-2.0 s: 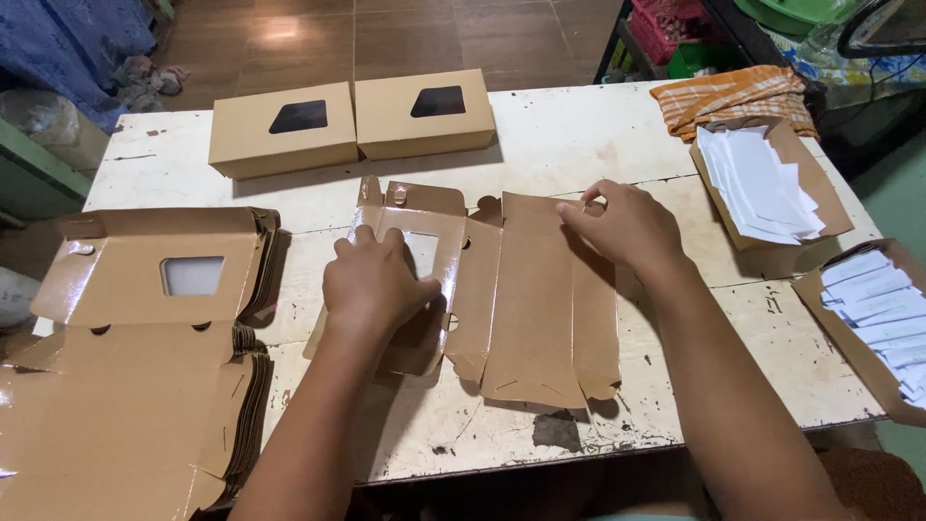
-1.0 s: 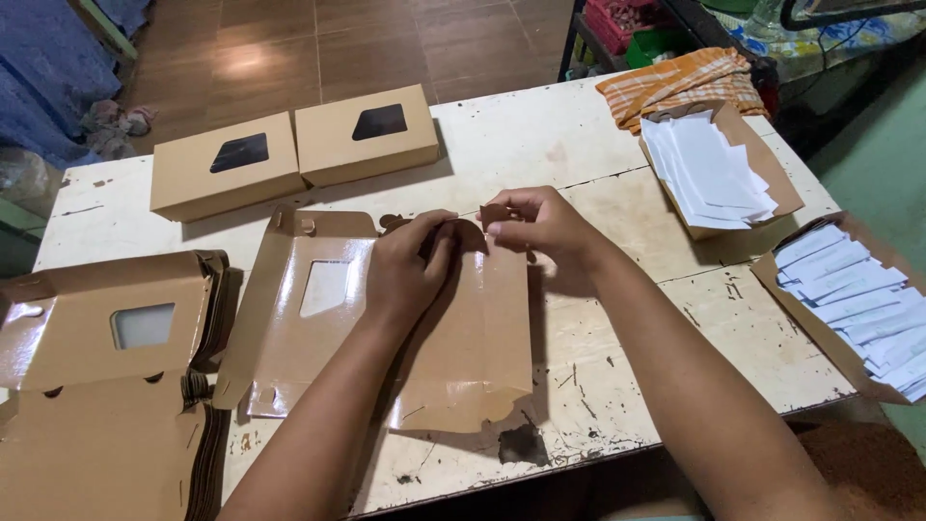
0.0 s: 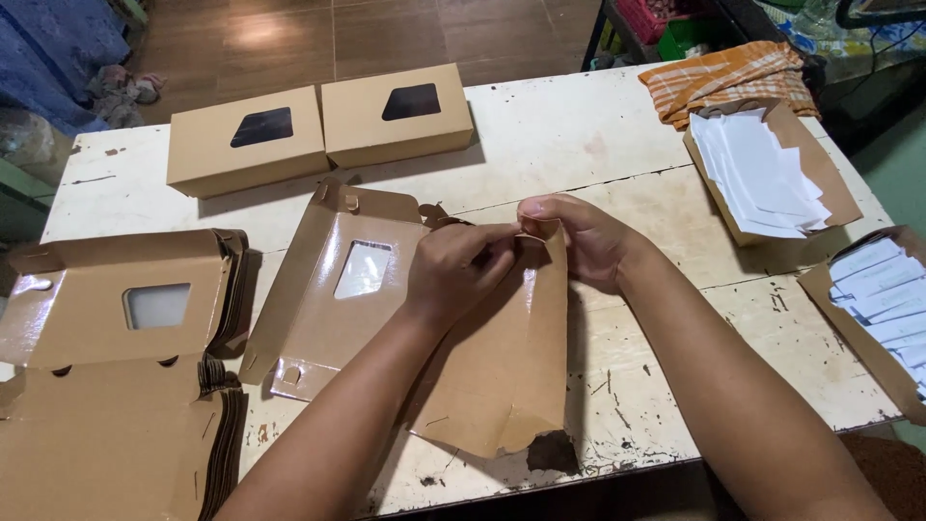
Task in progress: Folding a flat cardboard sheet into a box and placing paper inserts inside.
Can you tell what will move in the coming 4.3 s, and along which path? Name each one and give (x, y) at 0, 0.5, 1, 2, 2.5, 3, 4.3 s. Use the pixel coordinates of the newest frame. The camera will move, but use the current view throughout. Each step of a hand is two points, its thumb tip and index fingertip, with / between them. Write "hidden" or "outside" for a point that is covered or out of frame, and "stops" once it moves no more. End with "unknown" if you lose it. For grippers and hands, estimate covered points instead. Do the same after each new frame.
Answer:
left hand: (503, 243)/(513, 229) (505, 248)/(520, 235) (508, 247)/(523, 235) (506, 236)/(514, 212) (504, 236)/(516, 214) (509, 245)/(522, 224) (494, 224)/(509, 209)
right hand: (534, 213)/(521, 227) (525, 237)/(525, 248) (518, 238)/(529, 247) (534, 176)/(505, 210) (516, 215)/(513, 235) (518, 229)/(520, 240) (501, 226)/(496, 219)

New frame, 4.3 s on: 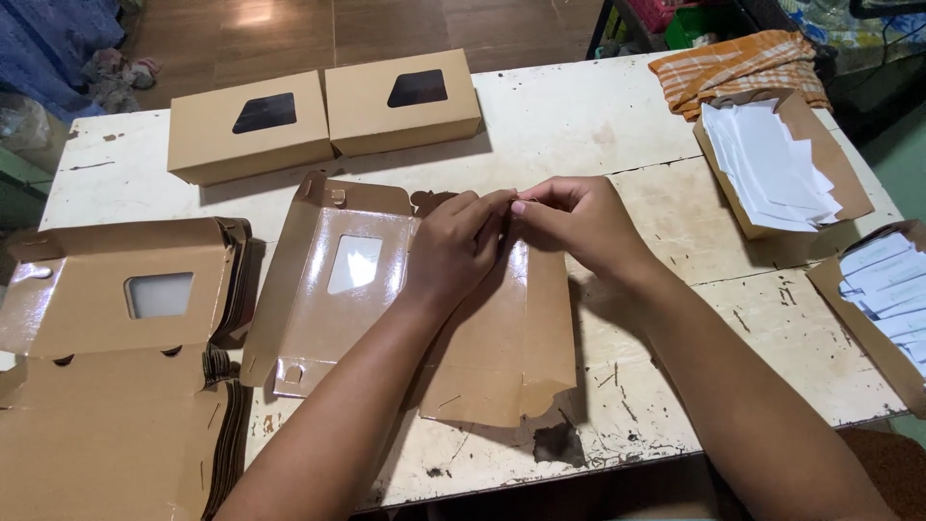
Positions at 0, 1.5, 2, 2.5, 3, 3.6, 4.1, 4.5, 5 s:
brown cardboard box blank with window: (414, 304) (428, 245) (417, 246) (410, 247) (409, 245) (409, 246) (410, 244) (413, 250) (414, 252)
left hand: (499, 213)/(514, 198) (495, 255)/(504, 258) (480, 244)/(494, 246) (494, 254)/(504, 261) (499, 256)/(505, 265) (496, 253)/(504, 262) (493, 254)/(503, 259) (500, 268)/(511, 247) (518, 266)/(522, 259)
right hand: (506, 216)/(501, 208) (565, 245)/(560, 239) (556, 213)/(559, 226) (520, 239)/(551, 242) (504, 249)/(533, 238) (503, 257)/(499, 208) (510, 249)/(489, 222) (510, 243)/(484, 220) (527, 255)/(507, 219)

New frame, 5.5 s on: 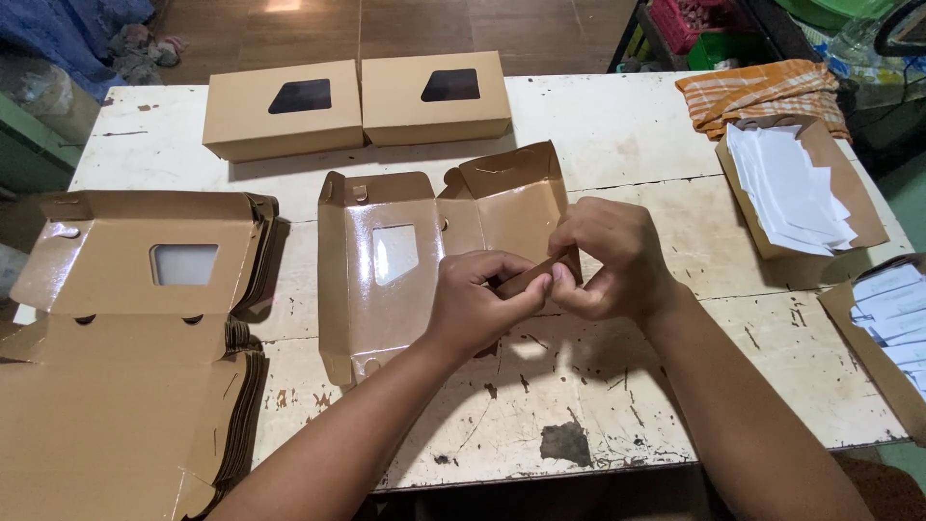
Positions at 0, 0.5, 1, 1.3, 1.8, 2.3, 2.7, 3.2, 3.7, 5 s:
brown cardboard box blank with window: (446, 246) (443, 242) (488, 150) (455, 148) (460, 147) (516, 153) (580, 237) (581, 233) (586, 231) (581, 226)
left hand: (548, 276)/(539, 276) (633, 430)/(625, 415) (622, 349)/(602, 285) (454, 263)/(460, 240) (437, 220)/(458, 189) (473, 214)/(482, 190) (483, 242)/(506, 169) (505, 231)/(508, 182) (505, 232)/(510, 182) (485, 217)/(483, 198)
right hand: (552, 265)/(552, 265) (590, 254)/(585, 257) (616, 215)/(615, 212) (579, 224)/(580, 224) (508, 269)/(507, 242) (488, 255)/(490, 265) (510, 258)/(500, 247) (554, 260)/(545, 250) (549, 278)/(541, 268) (516, 247)/(503, 231)

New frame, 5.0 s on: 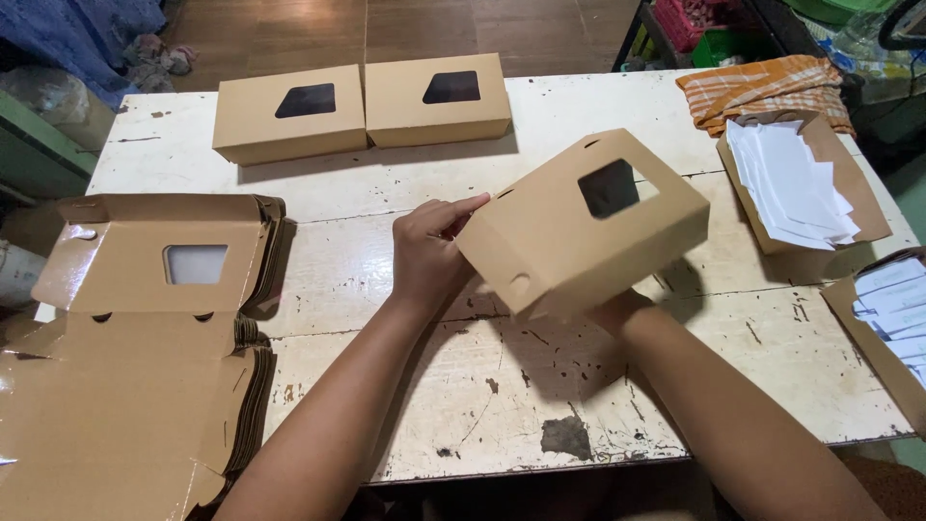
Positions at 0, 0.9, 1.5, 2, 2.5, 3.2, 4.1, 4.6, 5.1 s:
brown cardboard box blank with window: (582, 224) (526, 158) (527, 162) (530, 161) (515, 168) (476, 176) (484, 185) (442, 183) (449, 191)
left hand: (487, 217)/(485, 199) (462, 197)/(461, 263) (474, 198)/(476, 269) (468, 206)/(466, 267) (499, 222)/(495, 234) (398, 157)/(404, 173) (420, 188)/(333, 144) (524, 252)/(512, 234) (516, 259)/(506, 246)
right hand: (517, 246)/(505, 231) (512, 242)/(496, 226) (516, 245)/(500, 226) (515, 239)/(510, 230) (503, 260)/(502, 252) (603, 149)/(569, 164) (572, 193)/(571, 187) (538, 220)/(519, 196) (521, 239)/(518, 216)

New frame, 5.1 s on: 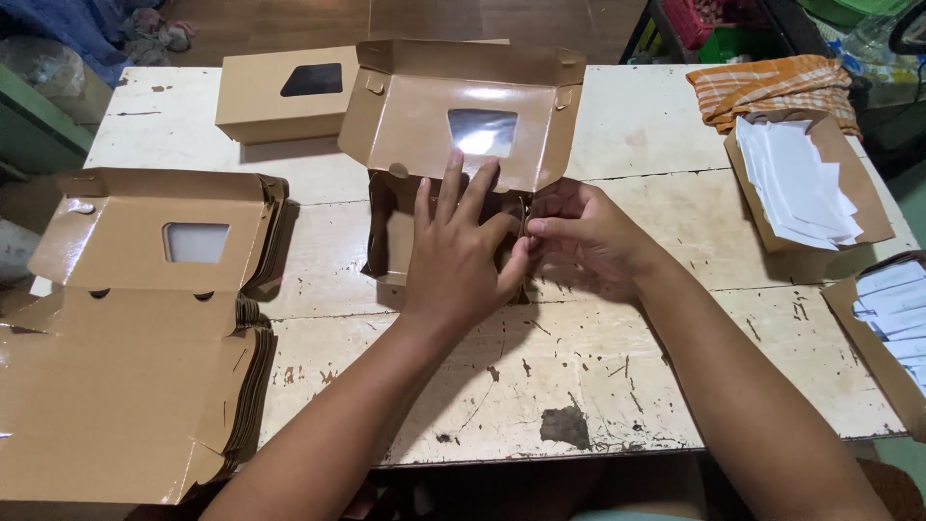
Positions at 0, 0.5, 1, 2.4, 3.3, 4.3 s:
brown cardboard box blank with window: (457, 177) (462, 177) (462, 178) (468, 186) (502, 169) (486, 190)
left hand: (523, 247)/(513, 234) (521, 246)/(513, 237) (522, 245)/(510, 244) (530, 252)/(517, 243) (570, 317)/(556, 268) (562, 317)/(543, 294)
right hand: (528, 227)/(525, 204) (526, 230)/(525, 207) (521, 233)/(523, 206) (523, 207)/(526, 220) (567, 174)/(558, 189) (613, 150)/(577, 173)

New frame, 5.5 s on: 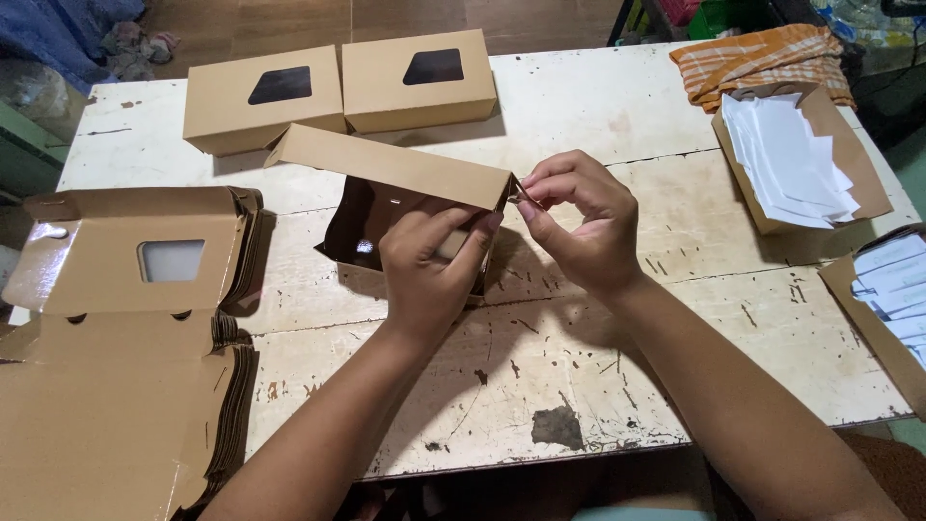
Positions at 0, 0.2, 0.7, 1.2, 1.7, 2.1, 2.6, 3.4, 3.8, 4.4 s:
brown cardboard box blank with window: (405, 203) (409, 207) (411, 210) (411, 209) (411, 208) (408, 209) (402, 212) (402, 214) (412, 211) (490, 195)
left hand: (490, 224)/(484, 213) (497, 225)/(491, 217) (513, 246)/(497, 236) (504, 229)/(496, 213) (512, 232)/(495, 217) (502, 225)/(489, 214) (493, 223)/(482, 210) (501, 233)/(491, 210) (520, 254)/(514, 212) (518, 258)/(539, 210)
right hand: (519, 201)/(528, 198) (516, 205)/(525, 202) (513, 210)/(519, 211) (517, 205)/(522, 211) (515, 210)/(522, 214) (508, 209)/(516, 213) (503, 220)/(504, 199) (502, 215)/(506, 200) (500, 218)/(518, 202) (590, 152)/(615, 194)

